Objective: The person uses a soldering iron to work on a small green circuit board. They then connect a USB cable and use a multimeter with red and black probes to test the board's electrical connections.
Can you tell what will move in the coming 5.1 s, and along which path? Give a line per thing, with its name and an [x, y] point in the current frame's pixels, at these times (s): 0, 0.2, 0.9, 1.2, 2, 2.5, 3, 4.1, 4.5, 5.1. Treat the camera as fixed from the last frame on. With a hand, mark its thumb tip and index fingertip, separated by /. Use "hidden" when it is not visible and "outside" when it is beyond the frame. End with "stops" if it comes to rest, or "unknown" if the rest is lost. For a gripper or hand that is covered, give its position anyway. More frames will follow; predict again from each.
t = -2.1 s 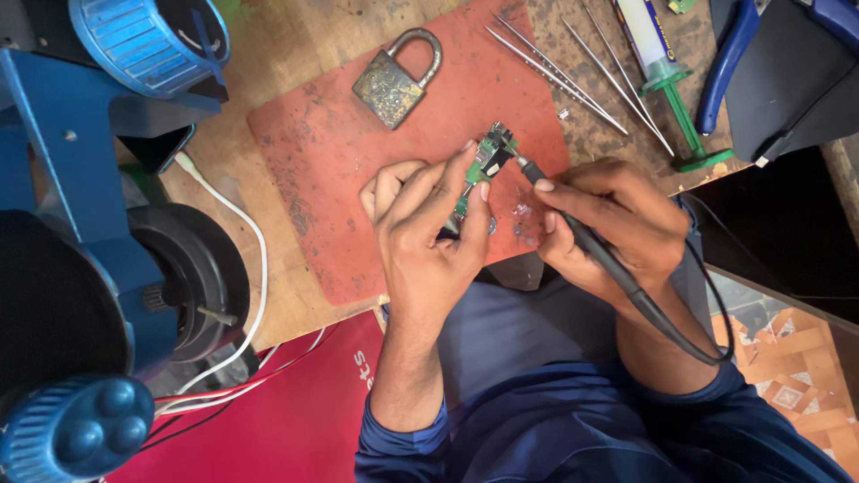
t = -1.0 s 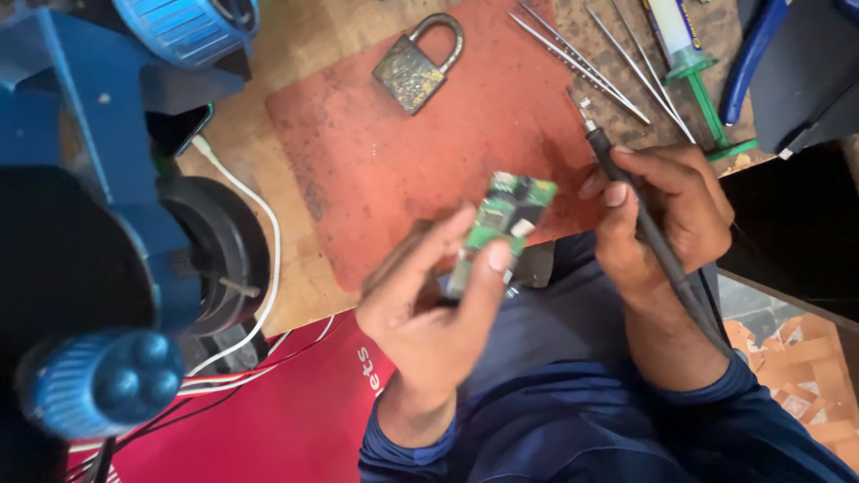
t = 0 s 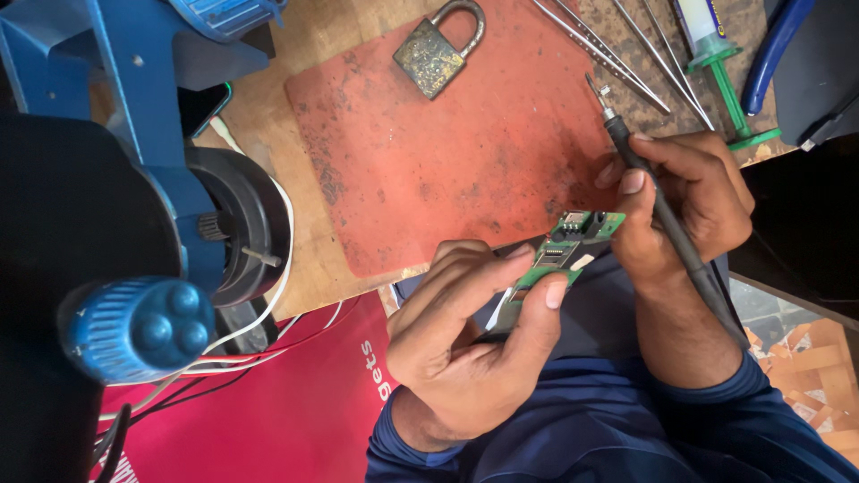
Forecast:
small green circuit board: [553, 264] [555, 264] [505, 157] [508, 153] stops
black soldering iron: [667, 219] [669, 218] [637, 228] [633, 222] [624, 218] [625, 215] [633, 219] stops
left hand: [553, 280]/[526, 255] [553, 278]/[526, 252] [507, 162]/[501, 136] stops
right hand: [637, 161]/[642, 141] [640, 160]/[645, 139] [580, 178]/[597, 158] [574, 173]/[590, 154] [568, 173]/[584, 155] [569, 172]/[578, 154] [574, 174]/[588, 159] [567, 172]/[574, 157] [573, 174]/[587, 158] [576, 169]/[586, 152]

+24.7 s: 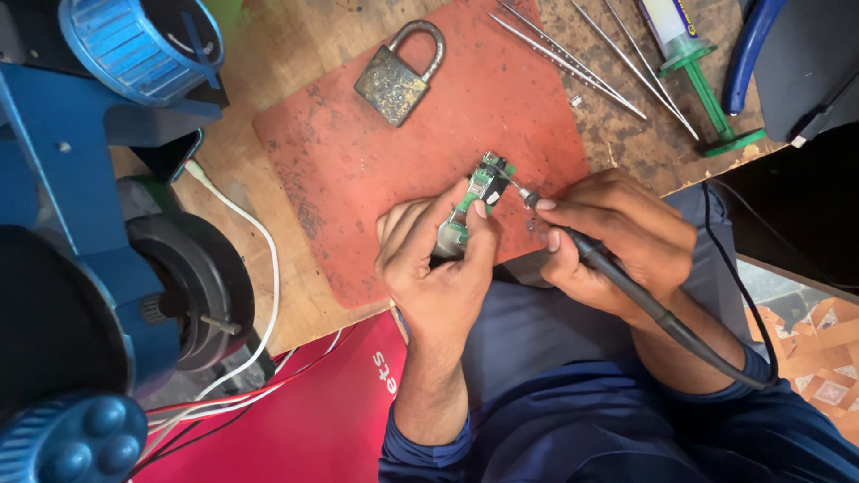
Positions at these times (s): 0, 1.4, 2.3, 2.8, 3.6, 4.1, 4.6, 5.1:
black soldering iron: [609, 268] [596, 269] [599, 270] [604, 269] [617, 271] [627, 272] [642, 274] [642, 277]
right hand: [541, 221]/[547, 203] [531, 224]/[538, 202] [532, 222]/[536, 201] [536, 224]/[537, 199] [549, 219]/[549, 195] [557, 220]/[560, 197] [578, 222]/[585, 193] [575, 225]/[583, 197]

